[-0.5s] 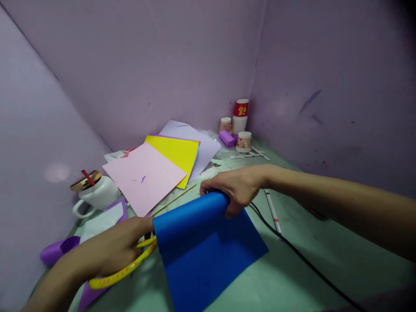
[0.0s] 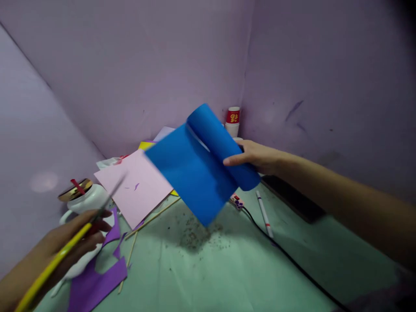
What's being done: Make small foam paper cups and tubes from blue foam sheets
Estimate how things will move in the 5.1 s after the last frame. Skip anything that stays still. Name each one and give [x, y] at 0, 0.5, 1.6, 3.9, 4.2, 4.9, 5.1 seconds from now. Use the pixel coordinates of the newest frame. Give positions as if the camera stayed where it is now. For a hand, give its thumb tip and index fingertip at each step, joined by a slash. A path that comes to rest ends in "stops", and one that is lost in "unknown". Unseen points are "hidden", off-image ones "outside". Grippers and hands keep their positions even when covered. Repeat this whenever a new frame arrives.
rolled blue foam tube: [223, 146] [247, 166] [249, 175] [234, 190] [232, 196] [226, 199] [222, 200]
red and yellow handled scissors: hidden hidden [197, 243] hidden [189, 247] stops
flat blue foam rectangle: hidden hidden hidden hidden hidden [173, 183] [179, 191]
right hand: [226, 166]/[215, 155] [241, 162]/[233, 158] [237, 181]/[228, 168] [221, 206]/[211, 180] [217, 214]/[209, 181] [215, 212]/[206, 181] [212, 212]/[202, 187]

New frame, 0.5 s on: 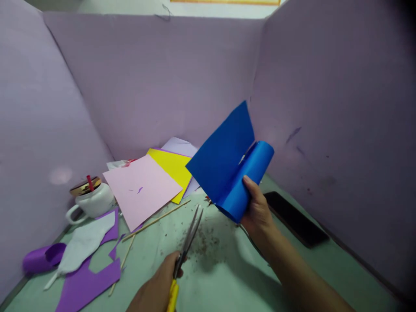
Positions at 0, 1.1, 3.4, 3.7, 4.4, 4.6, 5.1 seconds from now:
rolled blue foam tube: [247, 180] [247, 189] [232, 202] [230, 207] [224, 209] [221, 210] [207, 210]
red and yellow handled scissors: hidden [192, 251] hidden [185, 253] [185, 256] [183, 253] [134, 214]
flat blue foam rectangle: hidden hidden hidden hidden [179, 187] [183, 196] [161, 206]
right hand: [241, 176]/[234, 172] [236, 193]/[229, 180] [219, 214]/[212, 190] [215, 221]/[211, 190] [213, 219]/[207, 191] [210, 219]/[203, 196] [206, 211]/[203, 205]

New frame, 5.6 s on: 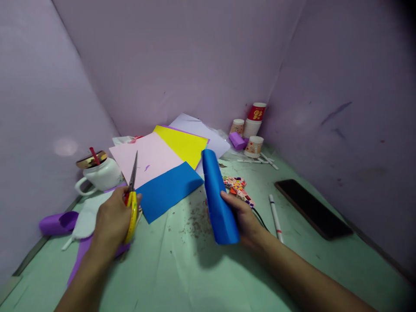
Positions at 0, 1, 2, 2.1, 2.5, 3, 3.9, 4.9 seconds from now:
rolled blue foam tube: [218, 198] [193, 193] [215, 230] [212, 236] [196, 233] [207, 216] [211, 209] [224, 201]
red and yellow handled scissors: [131, 194] [138, 196] [161, 205] [164, 207] [171, 213] stops
left hand: [141, 193]/[135, 194] [162, 198]/[146, 191] [175, 206]/[169, 211] [180, 214]/[171, 211] [166, 210]/[163, 204] [199, 243]/[198, 218] [202, 255]/[193, 210] [182, 208]/[189, 212]
right hand: [218, 193]/[209, 198] [227, 182]/[227, 180] [240, 187]/[241, 188] [235, 194]/[237, 194] [233, 212]/[236, 211] [228, 209]/[231, 210] [220, 198]/[217, 185] [234, 192]/[216, 186]

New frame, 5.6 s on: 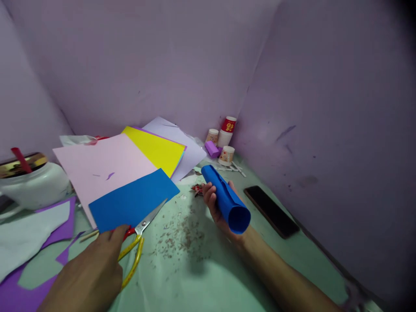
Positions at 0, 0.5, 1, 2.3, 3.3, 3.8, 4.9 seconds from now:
rolled blue foam tube: [225, 198] [220, 194] [224, 185] [229, 183] [229, 184] [227, 185] [218, 188]
red and yellow handled scissors: [137, 231] [140, 233] hidden [162, 248] [161, 246] [162, 247] [155, 244]
left hand: [108, 261]/[130, 238] [144, 240]/[140, 223] unknown
right hand: [227, 180]/[207, 182] [224, 180]/[207, 180] [225, 187]/[214, 181] [219, 195]/[213, 185] [224, 192]/[210, 187] [220, 194]/[208, 187] [207, 204]/[202, 184]

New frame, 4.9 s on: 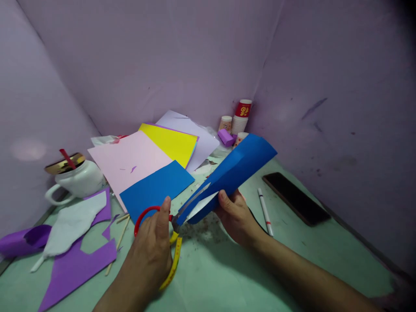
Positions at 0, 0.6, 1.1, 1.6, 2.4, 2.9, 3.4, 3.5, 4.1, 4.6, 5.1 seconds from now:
rolled blue foam tube: [231, 174] [224, 180] [215, 188] [212, 193] [210, 193] [207, 195] [208, 197] [208, 197] [207, 196] [205, 198] [206, 194]
red and yellow handled scissors: [174, 225] [174, 230] [174, 230] [171, 233] [170, 233] [174, 229] [173, 230] [172, 229] [180, 221] [178, 222] [182, 215]
left hand: [165, 232]/[168, 200] [162, 234]/[174, 201] [164, 235]/[169, 199] [156, 236]/[173, 213] [160, 233]/[172, 200] [162, 232]/[175, 200] [159, 223]/[173, 204] [159, 223]/[173, 206] [171, 217]/[180, 198] [166, 218]/[178, 201] [171, 216]/[181, 189]
right hand: [220, 190]/[215, 171] [216, 196]/[208, 178] [229, 181]/[220, 168] [223, 187]/[215, 172] [224, 187]/[219, 172] [216, 196]/[212, 178] [216, 199]/[213, 179] [216, 199]/[212, 178] [213, 203]/[209, 183] [214, 204]/[211, 182] [236, 180]/[230, 176]

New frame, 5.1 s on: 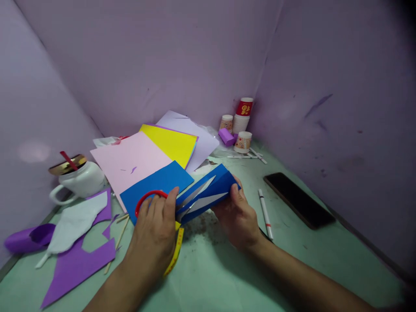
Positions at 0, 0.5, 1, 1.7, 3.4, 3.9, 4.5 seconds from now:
rolled blue foam tube: [202, 196] [200, 197] [201, 197] [197, 198] [189, 212] [209, 229] [202, 238]
red and yellow handled scissors: [178, 217] [178, 217] [182, 213] [181, 208] hidden [128, 201] [98, 197]
thin blue foam strip: hidden hidden hidden hidden hidden [127, 184] [93, 198]
right hand: [232, 182]/[227, 178] [231, 183]/[225, 177] [230, 186]/[226, 177] [226, 191]/[219, 183] [226, 182]/[214, 179] [225, 176]/[211, 178] [209, 185]/[208, 191]

